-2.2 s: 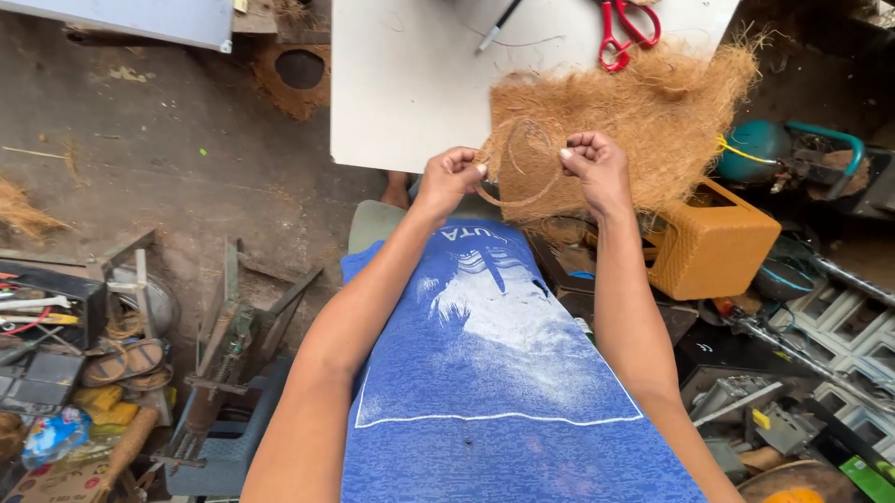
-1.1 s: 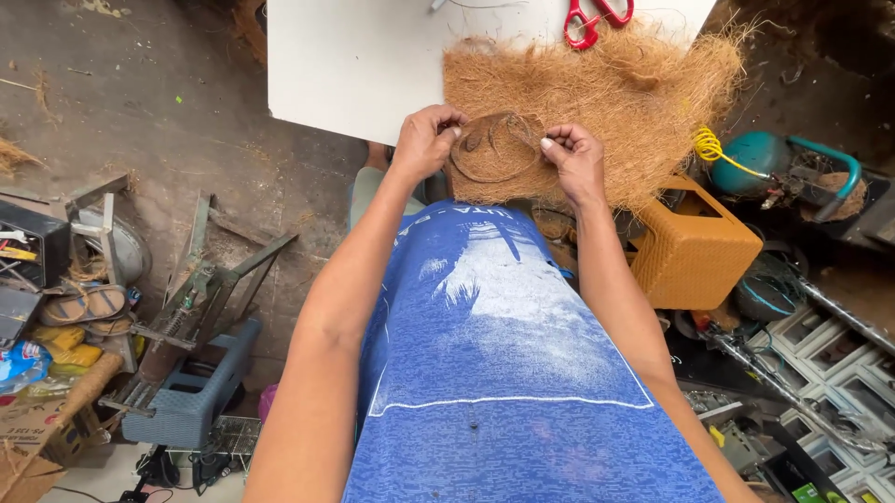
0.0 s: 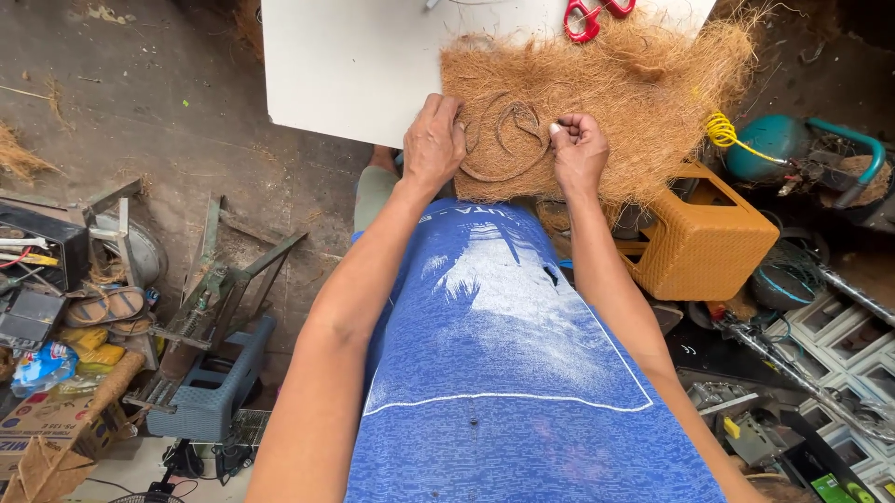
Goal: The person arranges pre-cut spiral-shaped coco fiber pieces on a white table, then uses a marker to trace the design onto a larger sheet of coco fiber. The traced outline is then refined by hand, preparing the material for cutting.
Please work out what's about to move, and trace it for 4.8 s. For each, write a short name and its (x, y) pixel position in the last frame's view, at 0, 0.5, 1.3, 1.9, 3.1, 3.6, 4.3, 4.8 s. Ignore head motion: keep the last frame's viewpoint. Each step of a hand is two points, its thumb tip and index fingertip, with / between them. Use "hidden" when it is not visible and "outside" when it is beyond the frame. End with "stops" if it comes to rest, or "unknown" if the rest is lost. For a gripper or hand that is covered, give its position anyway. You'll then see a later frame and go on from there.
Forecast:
left hand: (452, 126)/(463, 106) (471, 122)/(474, 91) (451, 142)/(454, 121) (451, 145)/(454, 122) (460, 108)/(463, 107) (454, 107)/(457, 104) (456, 115)/(467, 95) (451, 121)/(466, 94)

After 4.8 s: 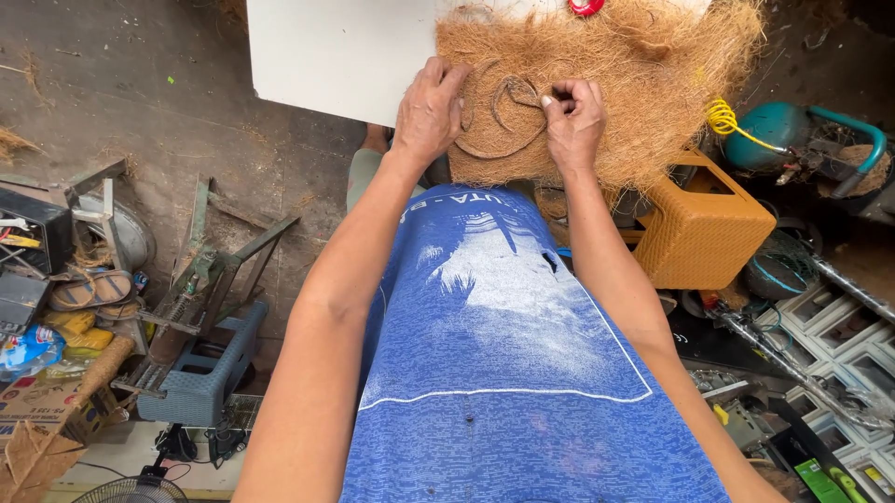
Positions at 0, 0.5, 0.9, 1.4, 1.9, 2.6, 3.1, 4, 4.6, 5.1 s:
left hand: (448, 98)/(464, 68) (457, 135)/(461, 89) (457, 137)/(454, 84) (462, 143)/(453, 85) (462, 144)/(454, 86) (463, 145)/(453, 86) (461, 144)/(454, 86) (493, 156)/(512, 103) (488, 137)/(497, 89) (481, 132)/(477, 80)
right hand: (548, 96)/(552, 90) (512, 159)/(509, 150) (506, 157)/(508, 159) (553, 113)/(552, 117) (551, 117)/(552, 118) (553, 107)/(558, 109) (500, 123)/(508, 132) (531, 120)/(533, 100) (546, 108)/(546, 82) (537, 103)/(534, 64)

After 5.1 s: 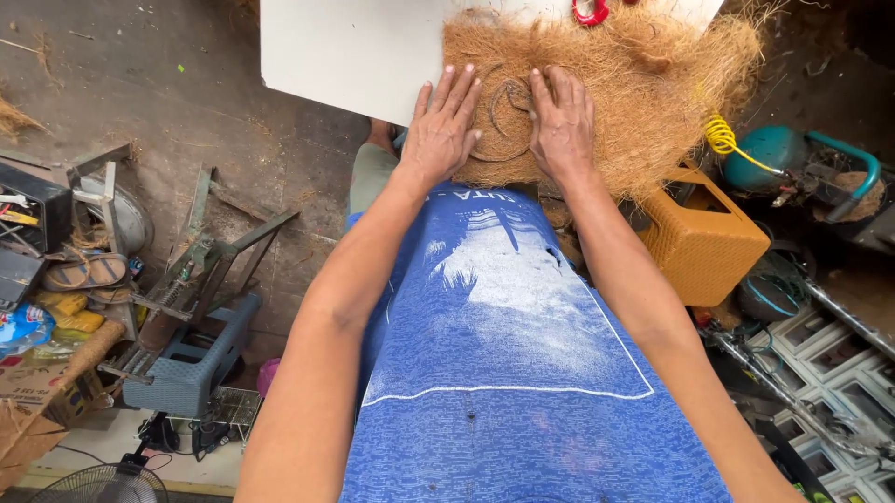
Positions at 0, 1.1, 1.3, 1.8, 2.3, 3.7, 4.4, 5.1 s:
left hand: (480, 132)/(479, 80) (437, 126)/(434, 104) (451, 144)/(444, 125) (439, 135)/(436, 125) (439, 136)/(436, 127) (441, 135)/(437, 130) (452, 136)/(449, 131) (455, 136)/(451, 131)
right hand: (536, 106)/(536, 67) (579, 132)/(575, 120) (564, 137)/(565, 125) (571, 130)/(568, 121) (574, 126)/(570, 117) (573, 126)/(570, 118) (573, 127)/(570, 118) (561, 126)/(560, 114)

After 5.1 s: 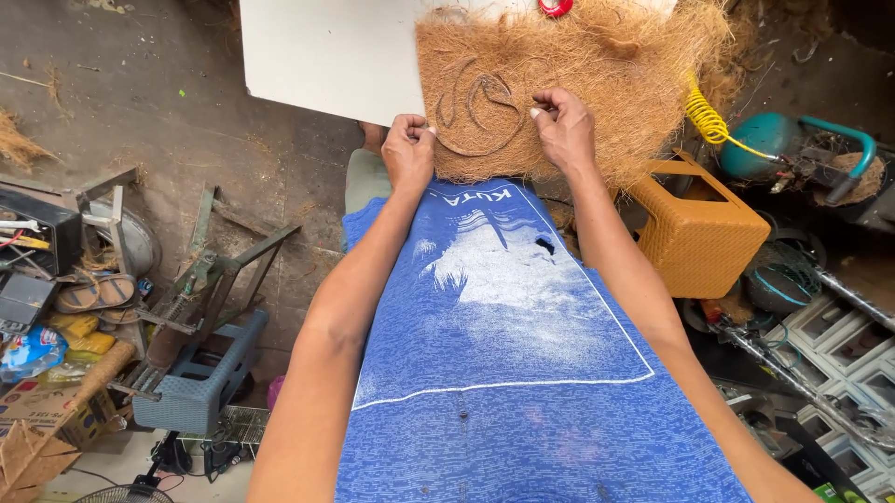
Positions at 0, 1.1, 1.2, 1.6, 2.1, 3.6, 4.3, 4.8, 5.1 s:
spiral coco fiber cutout: (478, 109) (478, 109) (478, 109) (478, 109) (478, 109) (457, 76) (452, 70) stops
large coco fiber sheet: (562, 91) (542, 96) stops
left hand: (431, 129)/(426, 125) (414, 104)/(414, 87) (421, 112)/(413, 87) (422, 116)/(413, 84) (408, 100)/(397, 70) (421, 85)/(413, 62) (416, 77)/(417, 58) (425, 73)/(418, 57) (427, 71)/(423, 59)
right hand: (534, 112)/(532, 101) (615, 116)/(629, 100) (638, 121)/(671, 100) (638, 131)/(658, 118) (623, 138)/(643, 119) (497, 99)/(507, 75) (494, 99)/(506, 77) (494, 90)/(506, 71) (493, 88)/(503, 73)

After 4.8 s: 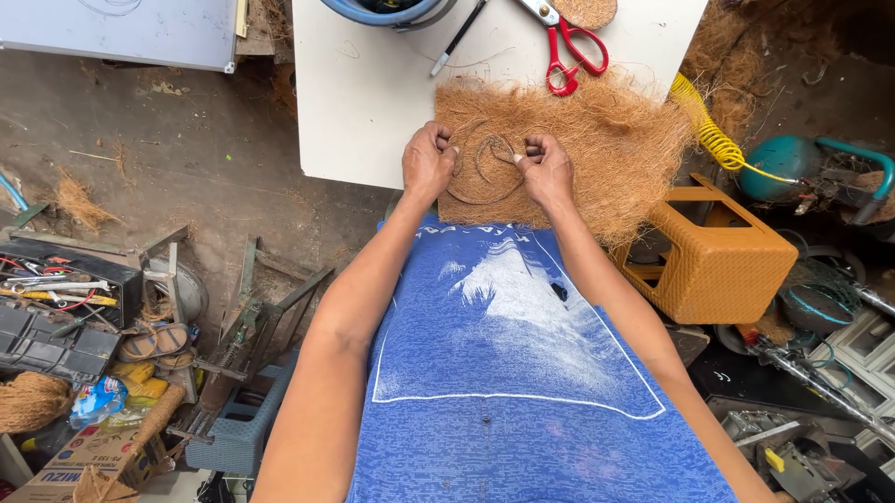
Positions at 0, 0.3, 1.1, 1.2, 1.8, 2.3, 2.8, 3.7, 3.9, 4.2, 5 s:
spiral coco fiber cutout: (485, 163) (485, 163) (484, 167) (484, 168) (485, 161) (487, 178) (524, 179) (503, 168) (515, 174) (526, 184) (479, 172)
left hand: (454, 151)/(448, 138) (455, 148)/(451, 137) (449, 156)/(449, 145) (449, 155)/(450, 144) (449, 145)/(451, 134) (450, 175)/(452, 161) (493, 227)/(504, 209) (489, 161)/(485, 146) (497, 178)/(497, 164) (510, 191)/(509, 174) (454, 164)/(452, 164)
right hand: (516, 160)/(525, 142) (515, 157)/(523, 144) (520, 165)/(526, 148) (520, 165)/(527, 147) (523, 154)/(529, 140) (525, 172)/(531, 151) (552, 160)/(548, 147) (551, 186)/(544, 168) (528, 198)/(543, 178) (527, 198)/(538, 174) (527, 144)/(526, 133)

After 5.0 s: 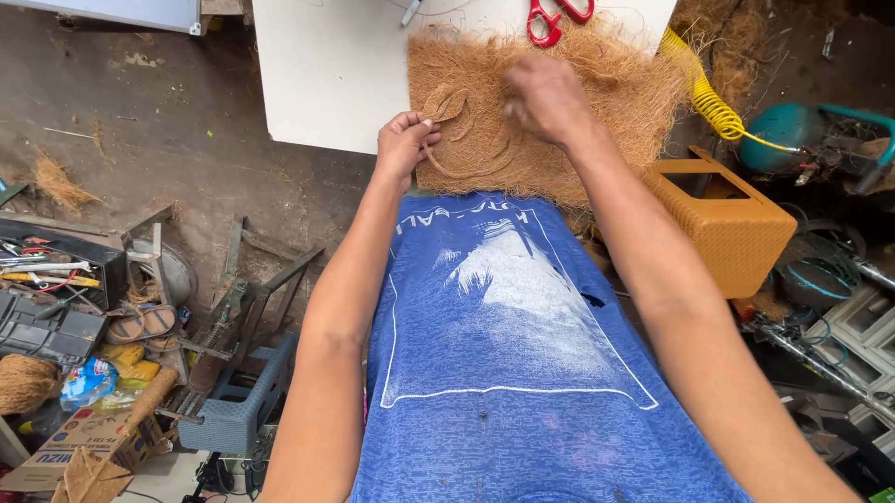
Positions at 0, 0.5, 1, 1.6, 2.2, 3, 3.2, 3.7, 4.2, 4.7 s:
spiral coco fiber cutout: (459, 133) (463, 128) (447, 122) (443, 124) (455, 125) (465, 139) (460, 145) (460, 148) (479, 146) (475, 141)
left hand: (430, 122)/(427, 122) (429, 120)/(429, 120) (433, 118)/(433, 120) (431, 127)/(423, 128) (430, 125)/(427, 130) (435, 134)/(434, 125) (423, 145)/(423, 135) (421, 148)/(423, 141) (435, 146)/(433, 142) (430, 144)/(438, 143)
right hand: (506, 98)/(505, 85) (514, 126)/(514, 120) (456, 103)/(448, 100) (450, 113)/(446, 114) (484, 82)/(487, 96) (521, 130)/(526, 111) (511, 125)/(515, 112) (504, 130)/(508, 115) (520, 127)/(524, 116) (512, 112)/(514, 110)

